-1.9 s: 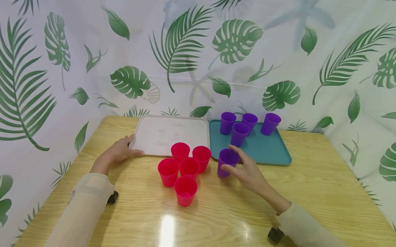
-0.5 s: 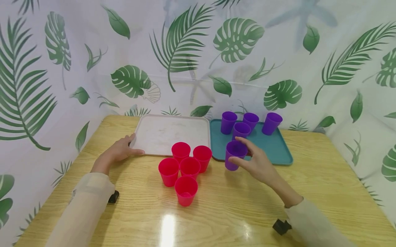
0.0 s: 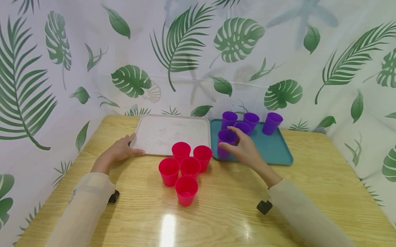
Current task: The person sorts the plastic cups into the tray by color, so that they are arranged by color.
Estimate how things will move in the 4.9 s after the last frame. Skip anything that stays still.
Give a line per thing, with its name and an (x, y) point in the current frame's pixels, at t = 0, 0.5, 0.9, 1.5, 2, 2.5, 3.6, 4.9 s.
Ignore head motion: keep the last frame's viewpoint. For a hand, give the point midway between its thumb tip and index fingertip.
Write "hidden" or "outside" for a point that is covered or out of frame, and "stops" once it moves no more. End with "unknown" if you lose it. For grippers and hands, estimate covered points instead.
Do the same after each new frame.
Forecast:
purple plastic cup: (226, 143) (219, 133) stops
right hand: (227, 135) (222, 126) (223, 124) (223, 126) (224, 126) (236, 123) (290, 133) (285, 149)

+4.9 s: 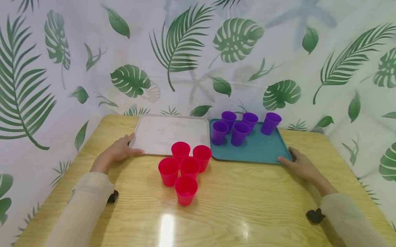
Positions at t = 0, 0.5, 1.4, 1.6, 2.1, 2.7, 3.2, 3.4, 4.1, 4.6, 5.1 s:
red plastic cup: (169, 172) (169, 172) (169, 172) (169, 172) (169, 172) (169, 172) (165, 173) (155, 167) (140, 119) (144, 112) (145, 120)

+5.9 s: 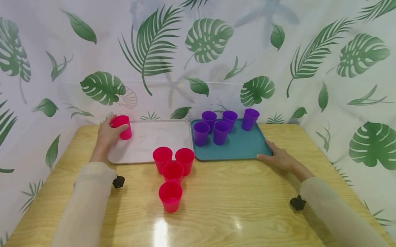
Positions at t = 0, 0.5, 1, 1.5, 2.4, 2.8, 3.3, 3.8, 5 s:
red plastic cup: (162, 158) (162, 158) (162, 158) (162, 158) (162, 158) (162, 158) (162, 158) (145, 156) (156, 120)
left hand: (133, 120) (128, 114) (125, 108) (148, 129) (170, 148) (172, 151) (171, 152) (155, 147) (164, 114)

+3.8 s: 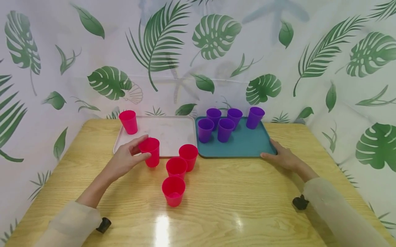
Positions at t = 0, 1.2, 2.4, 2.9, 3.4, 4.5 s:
red plastic cup: (150, 152) (161, 117) (153, 121) stops
left hand: (160, 143) (169, 110) (162, 114) (162, 104) (165, 107) (173, 144)

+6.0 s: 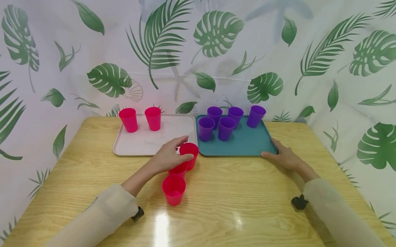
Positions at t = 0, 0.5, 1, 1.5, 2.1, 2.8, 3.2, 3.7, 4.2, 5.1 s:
red plastic cup: (189, 155) (189, 155) (190, 149) (178, 139) (143, 133) (124, 133) stops
left hand: (197, 144) (200, 146) (201, 140) (189, 130) (155, 124) (136, 124) (137, 123) (132, 118) (136, 112) (169, 139)

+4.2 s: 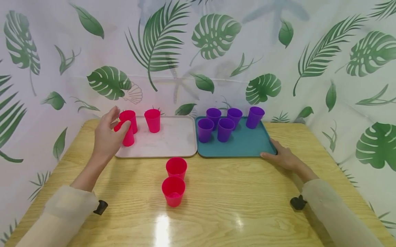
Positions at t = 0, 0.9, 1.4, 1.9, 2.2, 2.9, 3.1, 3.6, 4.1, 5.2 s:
red plastic cup: (176, 168) (176, 168) (176, 168) (176, 168) (177, 167) (177, 166) (176, 165) (174, 164) (173, 163) (148, 133)
left hand: (135, 114) (168, 140) (185, 152) (192, 158) (192, 159) (191, 157) (190, 156) (188, 153) (187, 153) (161, 124)

